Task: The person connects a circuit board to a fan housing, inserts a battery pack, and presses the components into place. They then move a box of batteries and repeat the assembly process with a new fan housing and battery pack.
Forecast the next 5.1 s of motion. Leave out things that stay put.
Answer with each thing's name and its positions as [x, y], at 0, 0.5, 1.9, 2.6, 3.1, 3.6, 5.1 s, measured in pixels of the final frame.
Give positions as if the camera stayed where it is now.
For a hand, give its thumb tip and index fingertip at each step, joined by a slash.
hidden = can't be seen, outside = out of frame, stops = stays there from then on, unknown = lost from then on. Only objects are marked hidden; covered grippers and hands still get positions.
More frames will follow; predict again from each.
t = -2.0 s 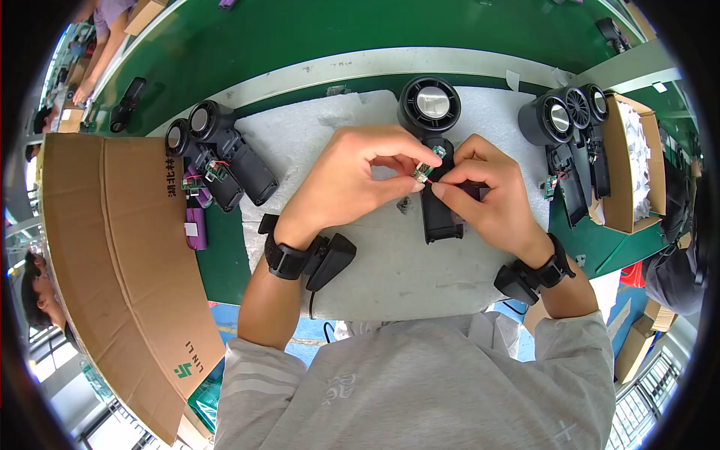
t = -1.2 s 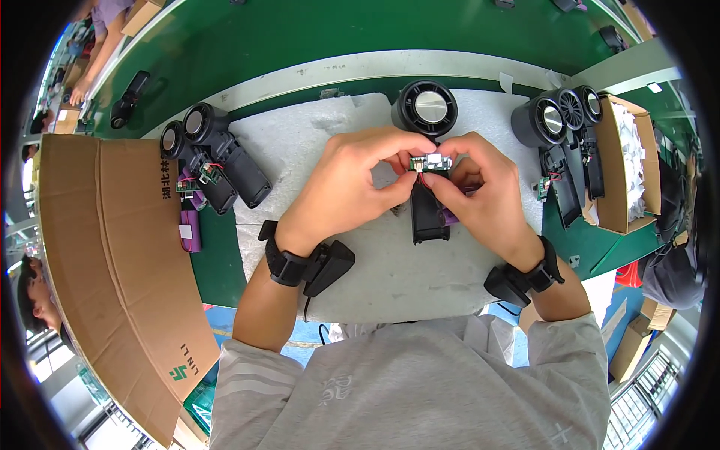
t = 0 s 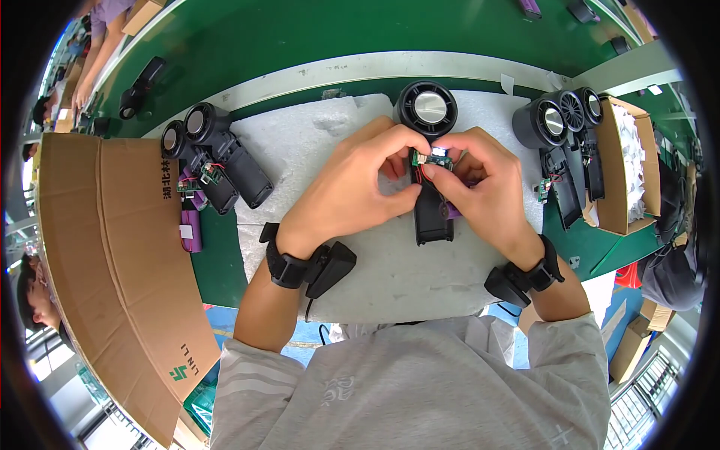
black fan housing: [430, 157] [425, 157] [425, 158] [429, 161] [432, 160] [434, 161] [408, 134]
small green circuit board: [432, 159] [426, 162] [423, 165] [429, 164] [431, 164] [434, 164] [408, 140]
purple battery pack: [453, 208] [452, 208] [451, 206] [459, 203] [460, 206] [461, 208] [464, 165]
left hand: [418, 181]/[426, 155] [412, 180]/[419, 155] [411, 176]/[413, 156] [413, 180]/[423, 152] [417, 178]/[424, 151] [420, 178]/[427, 149] [396, 155]/[421, 132]
right hand: [432, 172]/[436, 149] [434, 168]/[434, 155] [432, 171]/[430, 156] [438, 172]/[438, 154] [439, 170]/[439, 152] [441, 168]/[441, 151] [453, 186]/[444, 140]

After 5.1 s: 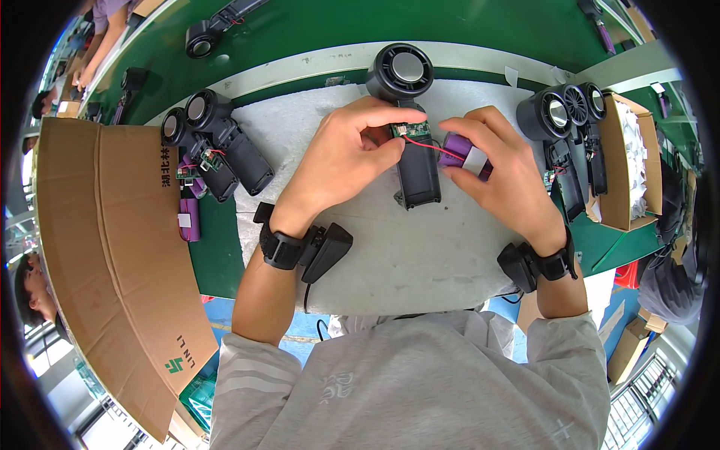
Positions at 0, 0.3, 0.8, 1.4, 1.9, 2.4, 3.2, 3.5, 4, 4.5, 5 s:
purple battery pack: [466, 156] [463, 151] [459, 151] [460, 151] [459, 152] [458, 151] [461, 153] [461, 151] [467, 150] [467, 159] [470, 193]
white adhesive backing paper: [475, 161] [469, 150] [466, 146] [468, 145] [467, 147] [465, 146] [462, 148] [460, 147] [528, 105] [517, 8] [517, 8]
left hand: [397, 144]/[423, 122] [399, 143]/[419, 120] [398, 146]/[419, 123] [397, 147]/[421, 125] [397, 147]/[421, 125] [398, 146]/[422, 125] [399, 147]/[422, 125] [407, 147]/[424, 124] [410, 143]/[428, 119] [413, 146]/[425, 122] [416, 151]/[423, 124]
right hand: [455, 178]/[446, 131] [470, 155]/[472, 136] [474, 165]/[476, 156] [476, 167]/[477, 161] [477, 169]/[480, 161] [474, 170]/[477, 166] [479, 167]/[485, 163] [482, 157]/[485, 152] [565, 88]/[564, 82] [465, 167]/[454, 128] [470, 196]/[441, 136]

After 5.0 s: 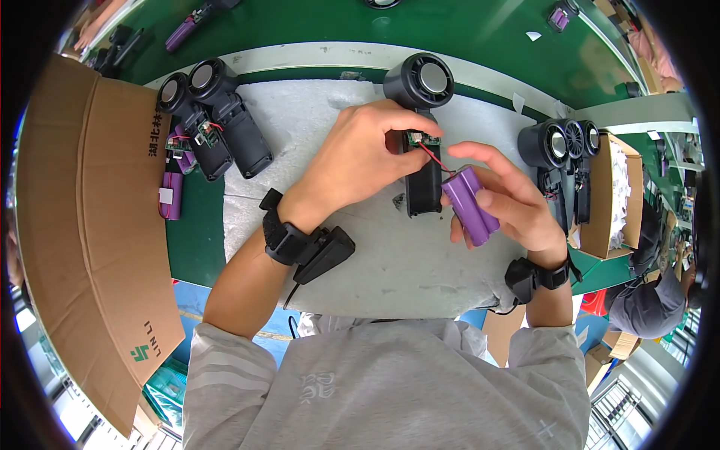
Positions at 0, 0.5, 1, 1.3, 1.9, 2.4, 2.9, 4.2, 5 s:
purple battery pack: [470, 206] [472, 192] [444, 200] [431, 195] [429, 194] [432, 190] [431, 187] [427, 186] [426, 185]
left hand: [421, 158]/[433, 134] [418, 152]/[431, 132] [413, 152]/[427, 132] [412, 153]/[427, 135] [420, 154]/[429, 137] [423, 152]/[430, 137] [416, 153]/[430, 137] [422, 172]/[431, 139] [423, 174]/[433, 138]
right hand: [472, 208]/[448, 147] [480, 246]/[452, 144] [451, 246]/[441, 168] [437, 230]/[432, 158] [439, 222]/[431, 169] [441, 225]/[431, 181] [439, 221]/[438, 187] [432, 218]/[460, 205] [427, 216]/[459, 202]

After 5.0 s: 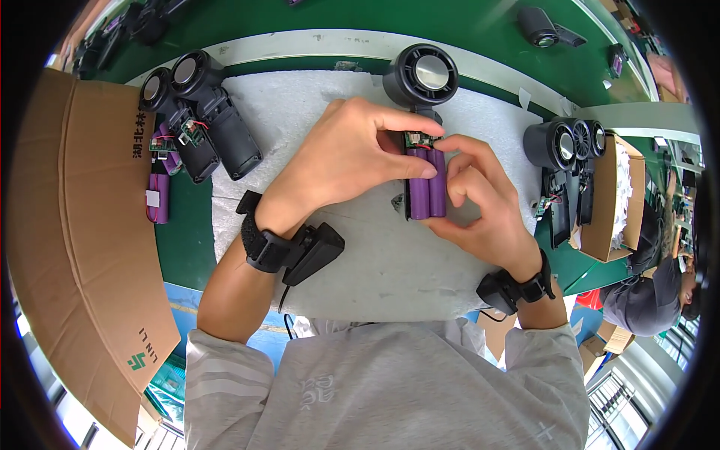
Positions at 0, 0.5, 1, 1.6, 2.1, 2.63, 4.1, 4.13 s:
black fan housing: [422, 128] [425, 124] [422, 130] [425, 132] [443, 150] [436, 146] [344, 20] [344, 20]
small green circuit board: [421, 139] [423, 130] [420, 139] [422, 138] [437, 158] [430, 151] hidden hidden
purple battery pack: [425, 183] [426, 177] [426, 187] [426, 184] [441, 204] [434, 200] [329, 34] [329, 34]
black fan housing: [548, 29] [548, 29] [548, 29] [548, 29] [548, 29] [548, 29] [578, 44] [572, 69]
small green circuit board: hidden hidden hidden hidden hidden hidden [528, 43] [524, 66]
left hand: [422, 172]/[434, 133] [432, 170]/[437, 126] [425, 161]/[432, 132] [429, 177]/[435, 134] [445, 194]/[456, 146] [428, 187]/[456, 143] [457, 127]/[455, 98] [452, 106]/[453, 90]
right hand: [426, 215]/[461, 203] [433, 210]/[462, 193] [427, 215]/[460, 201] [423, 215]/[439, 171] [441, 164]/[453, 158] [434, 226]/[440, 167] [636, 37]/outside [639, 44]/outside

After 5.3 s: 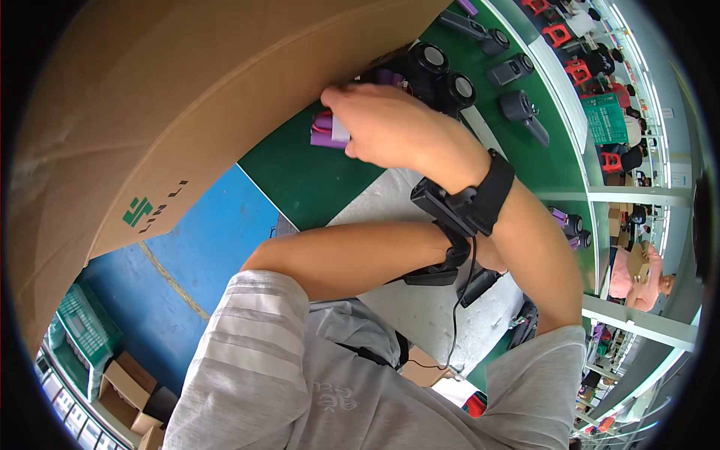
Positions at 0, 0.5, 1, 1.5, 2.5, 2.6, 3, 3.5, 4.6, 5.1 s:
black fan housing: [481, 283] [478, 281] [495, 266] [492, 266] [495, 267] [496, 268] [495, 267] [498, 268] stops
purple battery pack: [334, 130] [431, 181] [559, 290] [530, 280] [507, 292] [506, 293] [493, 296] [491, 294] [499, 309] [509, 299]
left hand: [507, 267]/[530, 242] [509, 266]/[526, 238] [494, 268]/[523, 234] [481, 279]/[521, 231] [494, 266]/[506, 227] [493, 266]/[507, 226] [493, 267]/[507, 227] [494, 274]/[509, 228] [490, 274]/[491, 271] [497, 275]/[494, 270]
right hand: [353, 147]/[332, 107] [441, 256]/[415, 160] [573, 300]/[561, 264] [541, 276]/[529, 260] [493, 276]/[504, 276] [493, 276]/[504, 277] [482, 280]/[494, 281] [480, 278]/[493, 279] [486, 298]/[496, 290] [499, 283]/[501, 279]

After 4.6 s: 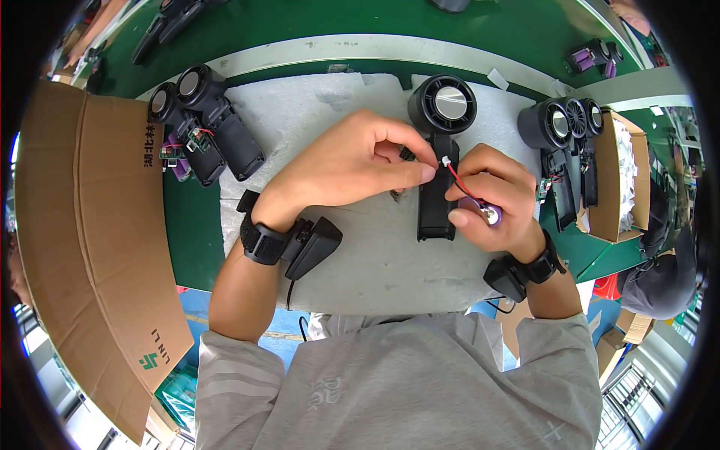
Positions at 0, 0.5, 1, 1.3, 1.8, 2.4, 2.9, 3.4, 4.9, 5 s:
small green circuit board: [407, 154] [407, 151] [400, 153] [404, 155] [402, 153] [405, 151] [407, 150] [399, 156] [424, 157] [427, 155]
purple battery pack: [480, 210] [489, 185] [474, 191] [477, 189] [471, 200] [471, 200] [471, 200] [460, 193] hidden hidden
black fan housing: [452, 4] [452, 4] [452, 4] [452, 4] [452, 4] [524, 27] [510, 136] [516, 134] stops
left hand: [422, 180]/[430, 170] [428, 177]/[428, 167] [423, 173]/[420, 169] [419, 174]/[419, 166] [421, 172]/[421, 170] [435, 173]/[433, 168] [423, 175]/[425, 171] [411, 177]/[417, 174] [413, 182]/[424, 155] [412, 179]/[428, 155]
right hand: [443, 213]/[453, 191] [450, 177]/[451, 169] [438, 176]/[438, 166] [441, 174]/[439, 166] [470, 172]/[470, 141] [519, 34]/[513, 10] [528, 196]/[510, 166] [429, 192]/[434, 179] [436, 181]/[438, 178] [435, 181]/[438, 178]

